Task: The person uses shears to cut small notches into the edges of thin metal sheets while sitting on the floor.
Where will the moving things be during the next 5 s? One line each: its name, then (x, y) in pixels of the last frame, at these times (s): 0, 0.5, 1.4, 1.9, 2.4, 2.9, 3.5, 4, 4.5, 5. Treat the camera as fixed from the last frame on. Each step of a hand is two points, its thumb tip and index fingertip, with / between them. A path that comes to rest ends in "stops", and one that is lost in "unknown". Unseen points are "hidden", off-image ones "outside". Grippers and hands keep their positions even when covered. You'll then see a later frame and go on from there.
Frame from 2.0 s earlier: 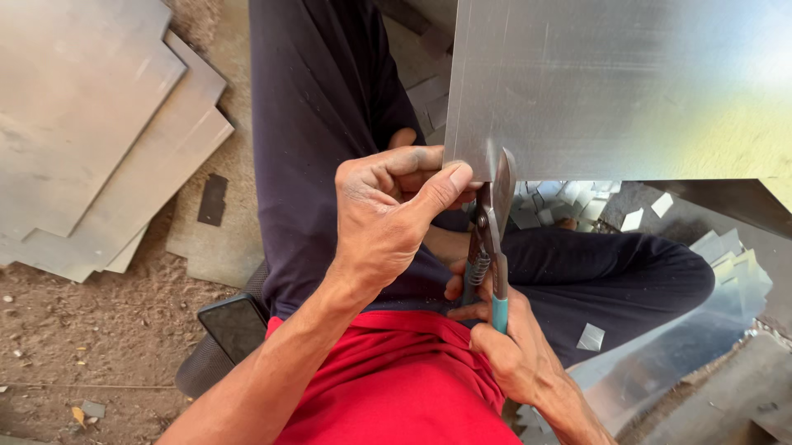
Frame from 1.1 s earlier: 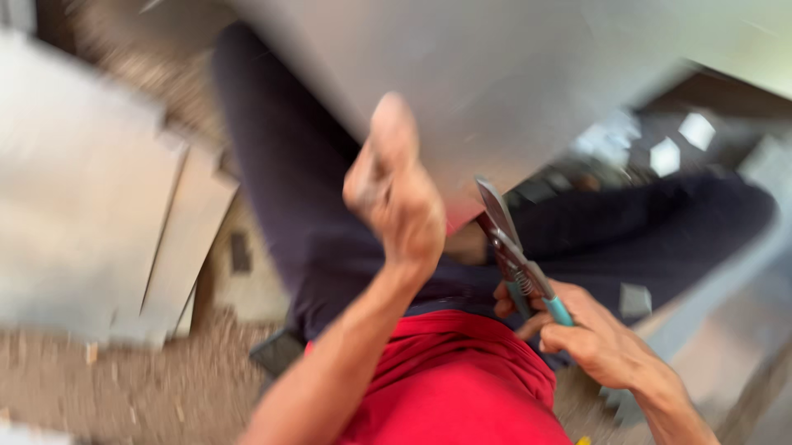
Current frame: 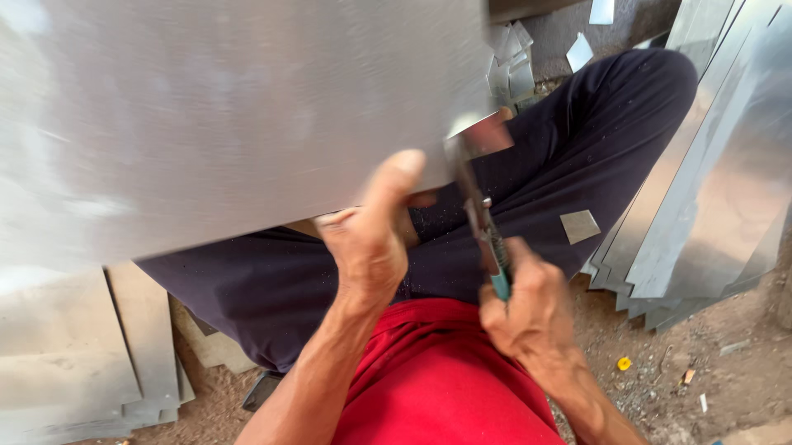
teal-handled metal shears: (480, 216) (488, 223) (355, 232) (398, 240) (468, 211) (463, 205) (538, 226) (400, 231) (313, 216) (334, 211)
thin metal sheet with mottled corrosion patches: (241, 111) (206, 114) (264, 98) (305, 74) (236, 126) (239, 139) (178, 110) (263, 56) (194, 92) (214, 93)
left hand: (407, 163)/(404, 148) (127, 189)/(149, 159) (231, 216)/(233, 192) (186, 132)/(246, 168) (432, 137)/(427, 121) (433, 147)/(427, 130) (361, 137)/(358, 131) (185, 210)/(208, 202) (180, 206)/(191, 195) (133, 135)/(168, 171)
right hand: (505, 284)/(499, 274) (487, 300)/(480, 294) (374, 316)/(358, 299) (432, 321)/(405, 295) (458, 302)/(433, 246) (453, 283)/(440, 276) (512, 294)/(501, 278) (428, 311)/(403, 288) (345, 312)/(319, 261) (365, 285)/(362, 285)

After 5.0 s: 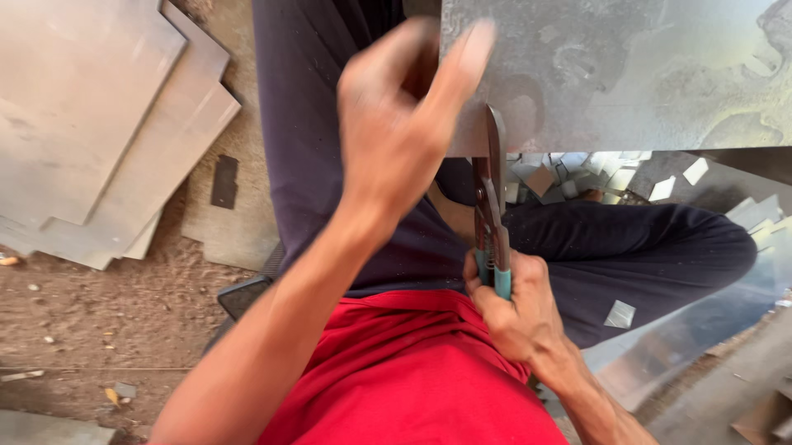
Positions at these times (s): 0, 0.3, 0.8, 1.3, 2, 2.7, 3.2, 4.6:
teal-handled metal shears: (491, 208) (559, 272) (607, 284) (601, 280) (551, 274) (526, 220) (534, 258) (589, 287)
thin metal sheet with mottled corrosion patches: (619, 74) (544, 63) (520, 92) (508, 100) (583, 76) (673, 103) (664, 117) (468, 8)
left hand: (478, 43)/(451, 91) (563, 128)/(541, 169) (665, 231)/(657, 217) (657, 234)/(652, 221) (466, 104)/(467, 99) (533, 144)/(528, 136) (567, 60)/(554, 104) (670, 198)/(650, 151)
right hand: (483, 288)/(477, 286) (548, 339)/(519, 284) (567, 350)/(556, 294) (560, 335)/(547, 321) (527, 333)/(514, 325) (510, 302)/(492, 278) (537, 339)/(510, 306) (552, 337)/(537, 322)

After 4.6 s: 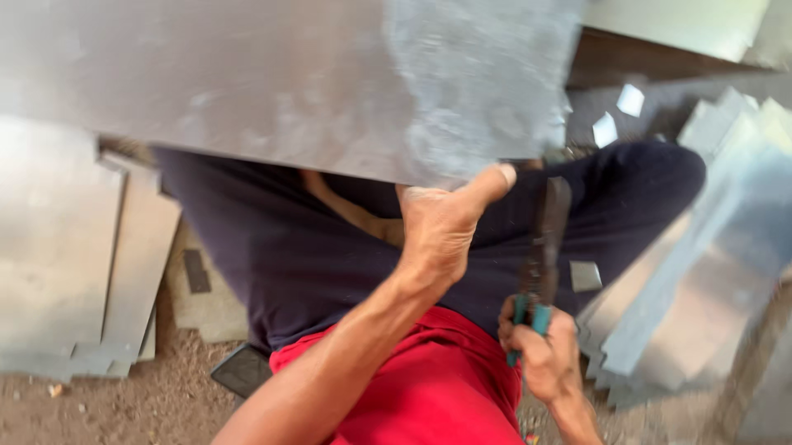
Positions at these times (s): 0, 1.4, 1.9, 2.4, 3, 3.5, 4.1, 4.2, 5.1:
teal-handled metal shears: (541, 266) (329, 276) (445, 237) (390, 219) (396, 211) (518, 264) (517, 249) (515, 248) (537, 273)
thin metal sheet with mottled corrosion patches: (297, 74) (33, 254) stops
thin metal sheet with dark scuff marks: (681, 22) outside outside (379, 35) (385, 45) (319, 78) (396, 102) (390, 106) (304, 92)
left hand: (507, 165)/(481, 130) outside (251, 114)/(270, 101) (293, 163)/(297, 138) (270, 73)/(284, 115) (462, 163)/(464, 163) (516, 176)/(518, 166) (519, 177)/(519, 169) (94, 110)/(133, 135)
right hand: (518, 327)/(503, 316) (355, 342)/(342, 335) (445, 305)/(423, 293) (391, 316)/(367, 255) (398, 290)/(394, 286) (483, 342)/(467, 291) (487, 327)/(473, 292) (483, 320)/(471, 303) (502, 332)/(496, 323)

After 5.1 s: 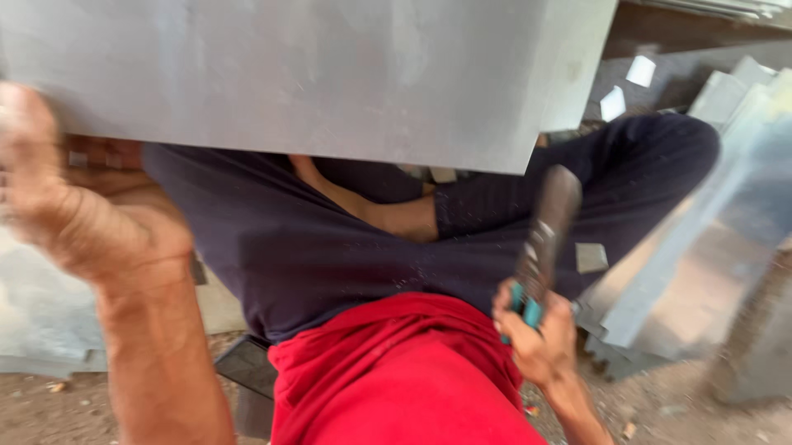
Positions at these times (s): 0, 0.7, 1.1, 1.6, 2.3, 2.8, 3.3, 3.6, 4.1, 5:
teal-handled metal shears: (538, 253) (412, 192) (422, 192) (512, 245) (519, 233) (505, 232) (495, 231) (494, 230) (441, 214) (432, 198)
thin metal sheet with dark scuff marks: (309, 74) (444, 53) (445, 52) (397, 39) (404, 81) (394, 50) (392, 10) outside (488, 18) (462, 48)
left hand: (83, 97)/(126, 123) (337, 127)/(344, 118) (340, 120)/(344, 128) (457, 122)/(456, 161) (537, 163)/(535, 155) (514, 125)/(482, 102) (308, 105)/(299, 97) (258, 123)/(254, 130) (356, 139)/(364, 123) (343, 14)/(349, 83)
right hand: (504, 312)/(499, 303) (404, 290)/(383, 237) (417, 274)/(407, 272) (490, 322)/(468, 272) (483, 304)/(471, 265) (516, 289)/(515, 279) (489, 298)/(486, 294) (483, 300)/(475, 298) (448, 314)/(418, 260) (430, 273)/(427, 275)

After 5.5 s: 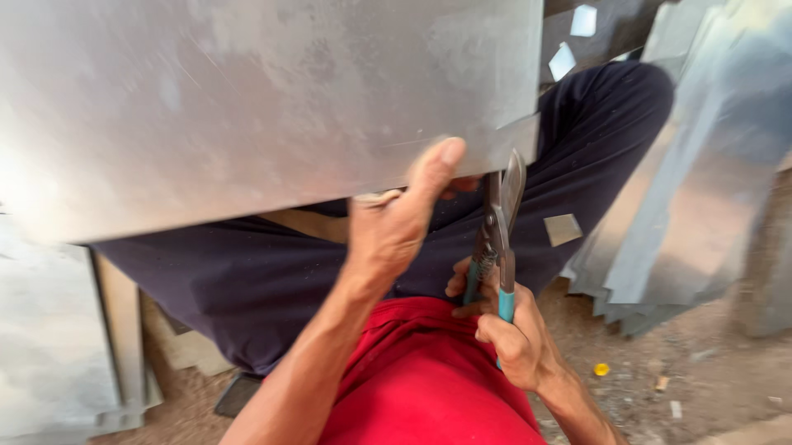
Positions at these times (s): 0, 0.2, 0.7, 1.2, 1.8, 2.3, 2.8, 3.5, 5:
teal-handled metal shears: (499, 237) (498, 219) (495, 204) (513, 221) (403, 223) (394, 211) (408, 207) (545, 223) (395, 264)
thin metal sheet with dark scuff marks: (266, 99) (293, 97) (291, 111) (234, 117) (406, 49) (373, 59) (395, 53) (310, 87) (162, 180)
left hand: (445, 151)/(451, 148) (475, 147)/(477, 135) (478, 147)/(477, 134) (475, 152)/(450, 129) (287, 189)/(293, 169) (279, 185)/(287, 164) (272, 148)/(294, 159) (503, 136)/(502, 128) outside
right hand: (489, 321)/(461, 270) (479, 304)/(456, 249) (473, 274)/(463, 270) (499, 287)/(491, 284) (429, 323)/(395, 269) (417, 306)/(384, 252) (426, 286)/(421, 283) (508, 298)/(484, 245) (418, 327)/(386, 312)

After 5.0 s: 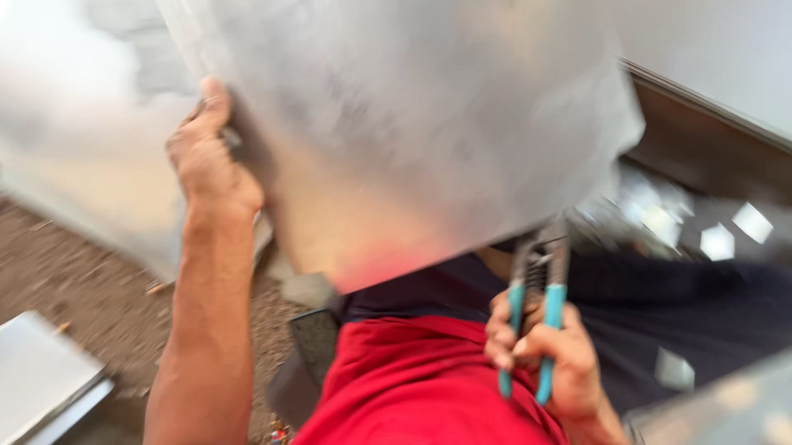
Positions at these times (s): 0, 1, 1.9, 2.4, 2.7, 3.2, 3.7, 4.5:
teal-handled metal shears: (540, 284) (482, 253) (510, 250) (511, 231) (510, 231) (582, 333) (594, 310) (599, 340)
thin metal sheet with dark scuff marks: (421, 124) (197, 162) stops
thin shiny metal sheet: (718, 56) outside (646, 93) (623, 115) (623, 114) (462, 112) (477, 127) (440, 100)
left hand: (207, 75)/(233, 80) outside (454, 156)/(465, 150) (450, 152)/(461, 144) (458, 98)/(455, 128) (583, 221)/(576, 230) (636, 246)/(635, 237) (659, 234)/(645, 223)
right hand: (528, 344)/(502, 317) (469, 317)/(454, 302) (495, 332)/(474, 279) (502, 301)/(487, 276) (495, 297)/(491, 294) (536, 396)/(534, 337) (544, 366)/(549, 313) (554, 378)/(548, 369)

